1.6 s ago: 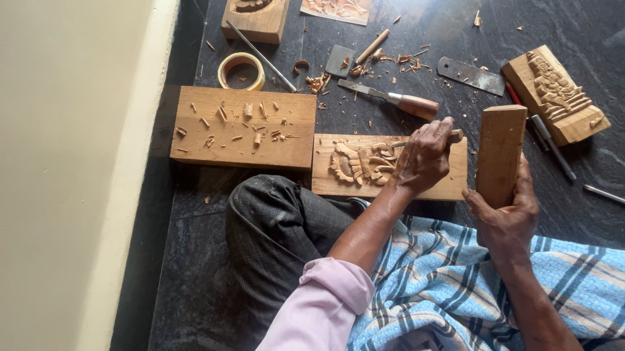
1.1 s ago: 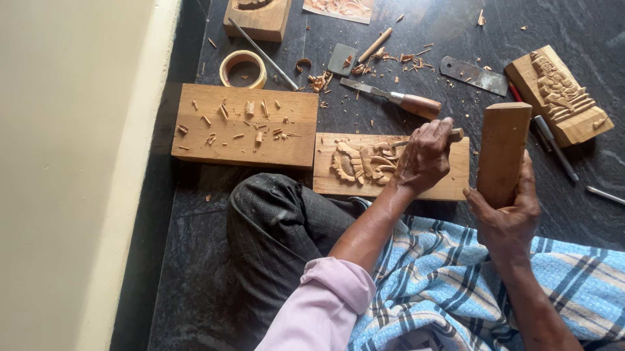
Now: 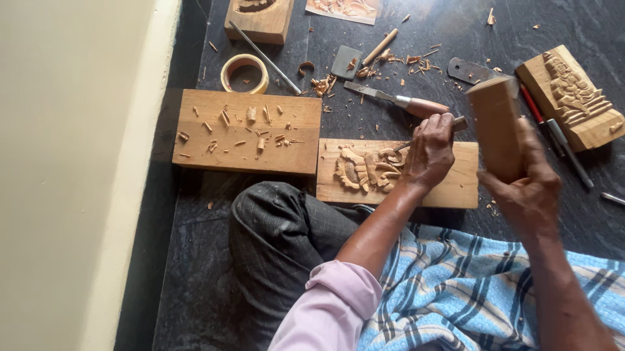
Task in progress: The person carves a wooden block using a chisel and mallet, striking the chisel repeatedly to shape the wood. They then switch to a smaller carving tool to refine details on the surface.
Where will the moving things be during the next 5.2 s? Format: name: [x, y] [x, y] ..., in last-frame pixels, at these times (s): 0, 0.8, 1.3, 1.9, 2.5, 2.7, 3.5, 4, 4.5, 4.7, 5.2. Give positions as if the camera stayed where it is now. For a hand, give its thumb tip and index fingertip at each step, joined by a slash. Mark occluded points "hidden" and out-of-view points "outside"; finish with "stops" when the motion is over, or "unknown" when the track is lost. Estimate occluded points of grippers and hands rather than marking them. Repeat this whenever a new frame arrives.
wooden mallet: [498, 135] [522, 139] [511, 122] [499, 89] [552, 165] [538, 162] [520, 157] [507, 154] [497, 157] [535, 156] [531, 155]
slim metal carving chisel: [431, 135] [439, 138] [427, 130] [427, 121] [438, 145] [439, 146] [436, 144] [435, 144] [433, 144] [464, 149] [436, 151]
left hand: [449, 129]/[451, 124] [451, 138]/[456, 117] [446, 122]/[446, 112] [443, 108]/[437, 98] [457, 140]/[457, 131] [461, 144]/[461, 131] [453, 146]/[458, 137] [453, 145]/[456, 138] [454, 142]/[455, 131] [483, 145]/[481, 134] [457, 147]/[457, 143]
right hand: [479, 170]/[529, 115] [488, 163]/[538, 122] [488, 159]/[535, 104] [489, 138]/[519, 72] [514, 195]/[558, 158] [503, 195]/[552, 154] [482, 192]/[529, 149] [480, 189]/[525, 146] [477, 188]/[527, 147] [493, 181]/[546, 145] [493, 182]/[550, 145]

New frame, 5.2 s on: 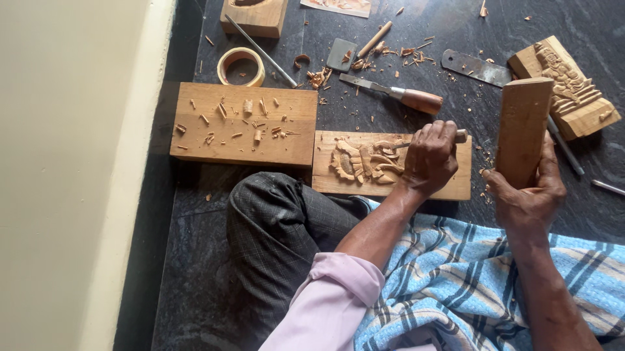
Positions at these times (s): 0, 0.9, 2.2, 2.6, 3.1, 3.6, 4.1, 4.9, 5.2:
wooden mallet: [520, 141] [490, 167] [493, 182] [490, 180] [485, 178] [487, 129] [399, 137] [549, 181] [534, 191]
slim metal carving chisel: [430, 141] [423, 147] [360, 123] [358, 127] [362, 127] [367, 132] [399, 136] [464, 144] [444, 148]
left hand: [449, 137]/[450, 133] [446, 152]/[448, 147] [374, 126]/[373, 123] [372, 126]/[373, 124] [378, 128]/[378, 126] [384, 133]/[382, 130] [389, 136]/[387, 134] [495, 145]/[493, 137] [469, 156]/[471, 144]
right hand: [485, 170]/[538, 131] [459, 198]/[497, 181] [466, 200]/[492, 184] [465, 201]/[490, 183] [461, 199]/[485, 183] [470, 170]/[509, 144] [422, 127]/[397, 104] [513, 199]/[535, 178] [507, 207]/[520, 192]

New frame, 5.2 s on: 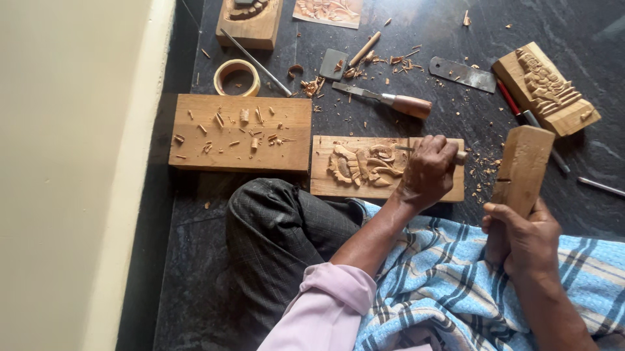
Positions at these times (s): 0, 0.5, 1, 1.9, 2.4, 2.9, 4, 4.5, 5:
wooden mallet: [517, 189] [508, 192] [514, 188] [475, 186] [463, 188] [487, 183] [469, 180] [485, 177] [493, 178]
slim metal carving chisel: [431, 151] [427, 161] [421, 159] [419, 161] [419, 161] [421, 159] [414, 155] stops
left hand: [454, 158]/[456, 147] [466, 160]/[447, 168] [453, 154]/[443, 161] [445, 161]/[439, 163] [444, 161]/[440, 160] [444, 162]/[445, 164] [445, 152]/[436, 155] [447, 154]/[440, 157] [447, 151]/[442, 154]
right hand: [493, 205]/[504, 191] [481, 212]/[499, 193] [476, 214]/[509, 198] [448, 217]/[485, 192] [444, 220]/[479, 195] [456, 214]/[491, 194] [448, 211]/[485, 185] [452, 208]/[485, 181] [454, 208]/[488, 181]

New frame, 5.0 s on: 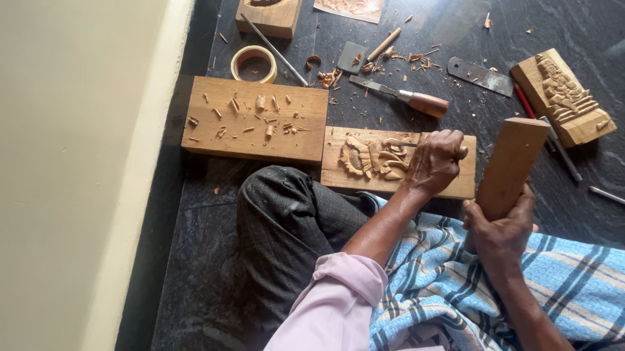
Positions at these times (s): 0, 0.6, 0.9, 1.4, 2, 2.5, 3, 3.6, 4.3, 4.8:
wooden mallet: [505, 176] [500, 178] [495, 176] [494, 169] [494, 160] [507, 162] [498, 167] [482, 166] [478, 175] [504, 178]
slim metal carving chisel: [430, 147] [445, 147] [433, 145] [430, 143] [436, 137] [435, 148] [431, 146] [426, 148] [428, 158] [437, 160]
left hand: [461, 148]/[456, 150] [469, 150]/[469, 146] [461, 145]/[455, 146] [461, 140]/[453, 143] [460, 140]/[461, 140] [459, 144]/[456, 148] [457, 143]/[452, 144] [458, 147]/[453, 148] [452, 164]/[450, 159] [468, 167]/[464, 164]
right hand: [464, 204]/[500, 179] [467, 201]/[499, 179] [465, 202]/[498, 178] [462, 198]/[500, 170] [470, 190]/[510, 152] [474, 191]/[520, 154] [466, 199]/[513, 165] [462, 197]/[510, 158] [455, 208]/[502, 167] [471, 200]/[510, 169]

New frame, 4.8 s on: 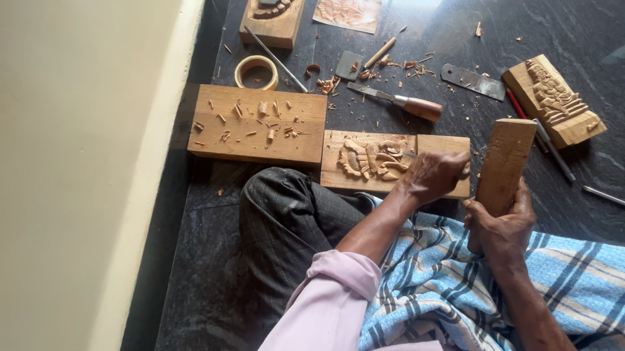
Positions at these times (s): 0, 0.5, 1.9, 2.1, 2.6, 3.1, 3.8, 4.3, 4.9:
wooden mallet: [500, 178] [495, 174] [481, 186] stops
slim metal carving chisel: [435, 163] [431, 157] [460, 169] [420, 165] [410, 165] [421, 165] [407, 167] [406, 166] [401, 165]
left hand: [466, 169]/[461, 166] [459, 161]/[457, 160] [434, 199]/[419, 146] [398, 178]/[363, 119] [402, 174]/[361, 127] [391, 199]/[365, 127] [400, 177]/[358, 132] [403, 172]/[359, 135] [394, 177]/[363, 136]
right hand: [468, 201]/[506, 170] [465, 195]/[490, 173] [459, 179]/[449, 175] [426, 172]/[421, 162] [411, 178]/[411, 162] [421, 172]/[421, 161] [407, 178]/[406, 160] stops

